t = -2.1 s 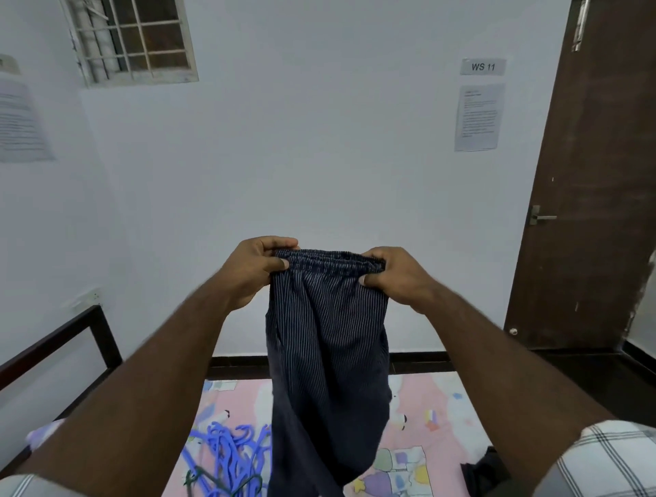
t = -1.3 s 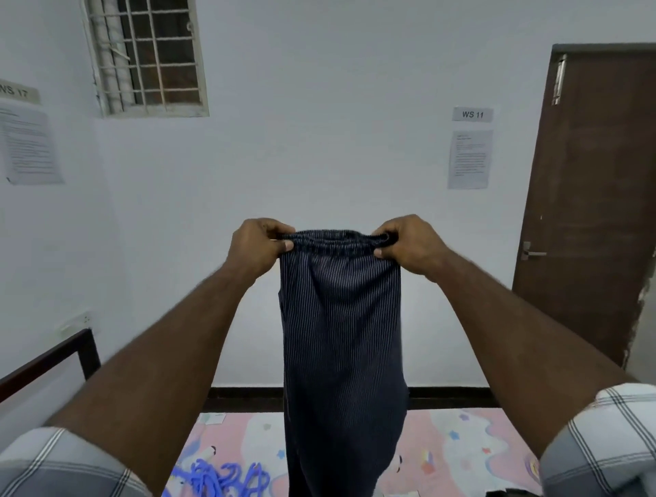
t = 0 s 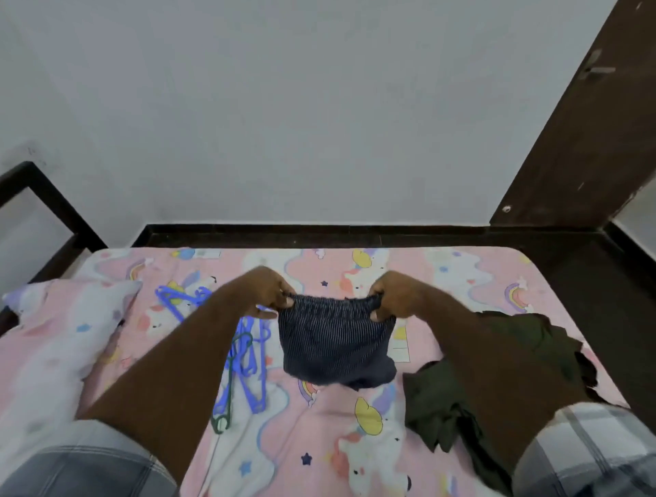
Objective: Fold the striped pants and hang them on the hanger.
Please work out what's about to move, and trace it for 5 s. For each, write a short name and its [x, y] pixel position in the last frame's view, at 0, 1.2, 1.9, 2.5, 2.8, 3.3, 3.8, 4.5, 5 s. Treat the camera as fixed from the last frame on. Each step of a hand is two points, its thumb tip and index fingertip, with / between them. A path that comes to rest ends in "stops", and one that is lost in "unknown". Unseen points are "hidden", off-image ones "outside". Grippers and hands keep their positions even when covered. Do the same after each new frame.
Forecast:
dark striped pants: [336, 341] [360, 239] outside outside outside [352, 460] [358, 385] [351, 370] [346, 372]
left hand: [288, 303]/[293, 298] [271, 137]/[274, 113] outside outside outside [298, 434]/[302, 425] [319, 336]/[320, 329] [321, 294]/[321, 290] [315, 327]/[313, 322]
right hand: [375, 319]/[374, 311] [438, 153]/[427, 123] outside outside outside [394, 455]/[392, 447] [384, 339]/[382, 331] [366, 300]/[367, 293] [352, 325]/[358, 315]

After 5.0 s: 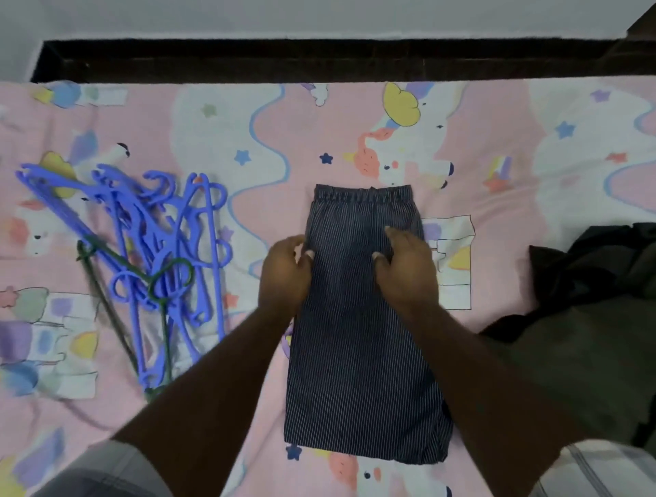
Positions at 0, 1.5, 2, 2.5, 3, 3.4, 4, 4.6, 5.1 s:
dark striped pants: [359, 328] [365, 324] [365, 324] [365, 324] [365, 324] [362, 315] stops
green plastic hanger: [135, 302] [21, 352] [172, 310] [353, 218] [355, 191] [351, 194] stops
left hand: [306, 253]/[303, 240] [82, 394]/[94, 381] [172, 358]/[181, 348] [294, 265]/[306, 265] [317, 194]/[321, 189] [328, 191]/[323, 195] [327, 195]/[324, 191] [331, 205]/[327, 191] [330, 210]/[333, 198]
right hand: [377, 253]/[389, 230] [133, 398]/[128, 394] [285, 353]/[274, 348] [462, 236]/[443, 229] [446, 199]/[427, 194] [438, 194]/[428, 191] [400, 195]/[408, 197] [398, 203]/[395, 186] [403, 203]/[393, 202]

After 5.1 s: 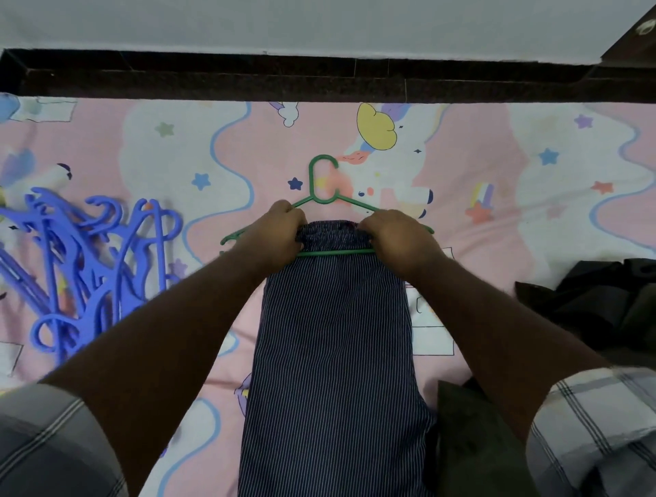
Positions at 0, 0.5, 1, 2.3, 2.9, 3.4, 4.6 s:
dark striped pants: [334, 364] [335, 405] [332, 427] [317, 441] [317, 441] [317, 441] [338, 449]
green plastic hanger: [326, 220] [316, 254] [316, 254] [316, 254] [316, 254] [316, 254] [345, 299]
olive green shirt: [605, 333] [605, 333] [605, 333] outside outside outside outside
left hand: [296, 243]/[300, 229] [283, 300]/[295, 278] [274, 395]/[291, 367] outside outside/[535, 429] outside/[622, 491] [227, 346]/[230, 349]
right hand: [378, 236]/[367, 234] [381, 302]/[368, 285] [383, 399]/[373, 372] outside/[538, 474] [555, 475]/[541, 424] outside [437, 365]/[428, 358]

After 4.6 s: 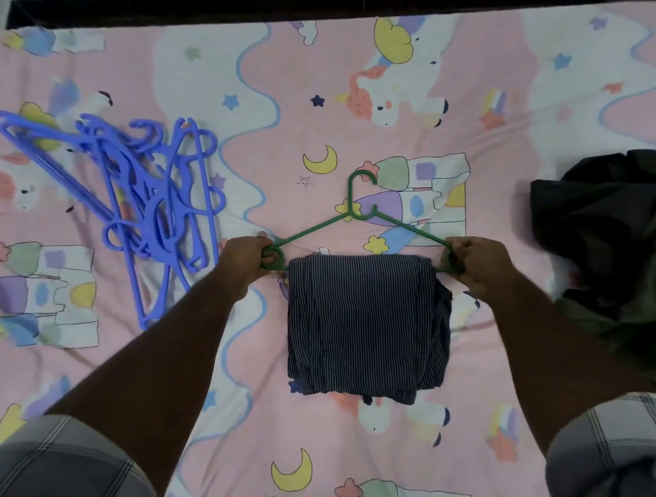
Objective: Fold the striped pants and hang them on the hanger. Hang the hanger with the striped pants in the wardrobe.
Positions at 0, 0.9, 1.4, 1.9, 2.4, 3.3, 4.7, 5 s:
dark striped pants: [366, 326] [373, 259] hidden hidden hidden hidden hidden hidden
green plastic hanger: [362, 231] [375, 159] outside hidden hidden hidden hidden hidden
left hand: [268, 240]/[271, 244] [199, 174]/[221, 184] unknown
right hand: [451, 250]/[444, 245] [539, 175]/[523, 170] unknown

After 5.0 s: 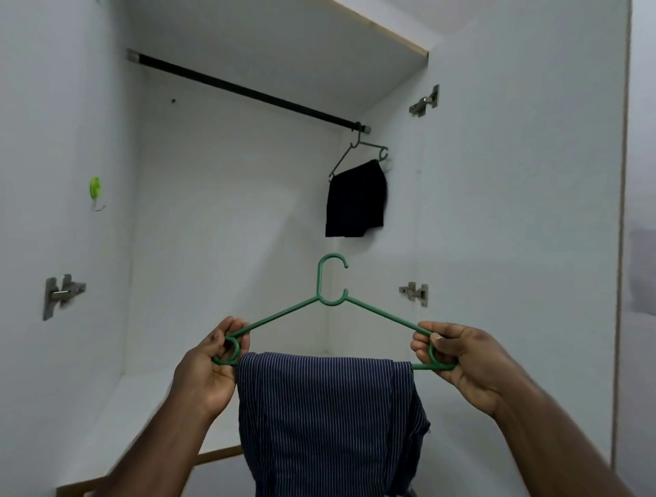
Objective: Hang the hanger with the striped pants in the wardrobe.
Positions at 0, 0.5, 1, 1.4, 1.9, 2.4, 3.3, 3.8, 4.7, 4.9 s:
dark striped pants: [328, 425] [317, 371] [286, 355] [299, 340] [316, 304] [324, 263] [328, 210] [335, 198] stops
green plastic hanger: [332, 322] [323, 285] [301, 285] [309, 271] [320, 242] [326, 210] [325, 164] [330, 154] stops
left hand: [226, 334]/[238, 320] [241, 288]/[251, 282] [231, 280]/[240, 274] [243, 269]/[251, 264] [256, 248]/[264, 250] [263, 222]/[273, 225] [290, 191]/[306, 192] [294, 187]/[312, 189] stops
right hand: [432, 343]/[417, 331] [392, 301]/[383, 292] [355, 302]/[349, 295] [363, 285]/[356, 277] [368, 254]/[364, 247] [365, 218]/[361, 211] [357, 163]/[357, 159] [358, 153]/[358, 149] [365, 152]/[364, 148] [365, 156]/[360, 153]

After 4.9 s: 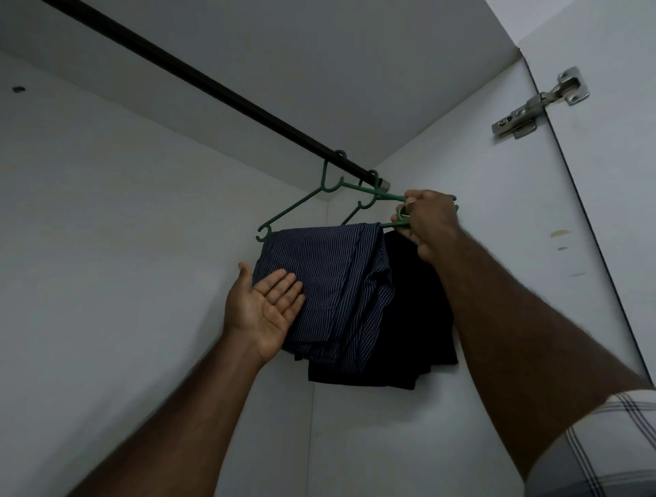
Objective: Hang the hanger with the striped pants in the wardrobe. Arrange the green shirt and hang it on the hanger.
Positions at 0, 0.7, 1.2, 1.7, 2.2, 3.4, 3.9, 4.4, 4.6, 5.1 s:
dark striped pants: [326, 295] [344, 279] [344, 279] [344, 279] [344, 279] hidden hidden hidden hidden hidden
left hand: [249, 261]/[289, 272] [327, 340]/[297, 300] [473, 392]/[383, 306] outside unknown
right hand: [409, 205]/[400, 199] [369, 333]/[381, 272] [499, 406]/[496, 303] outside unknown

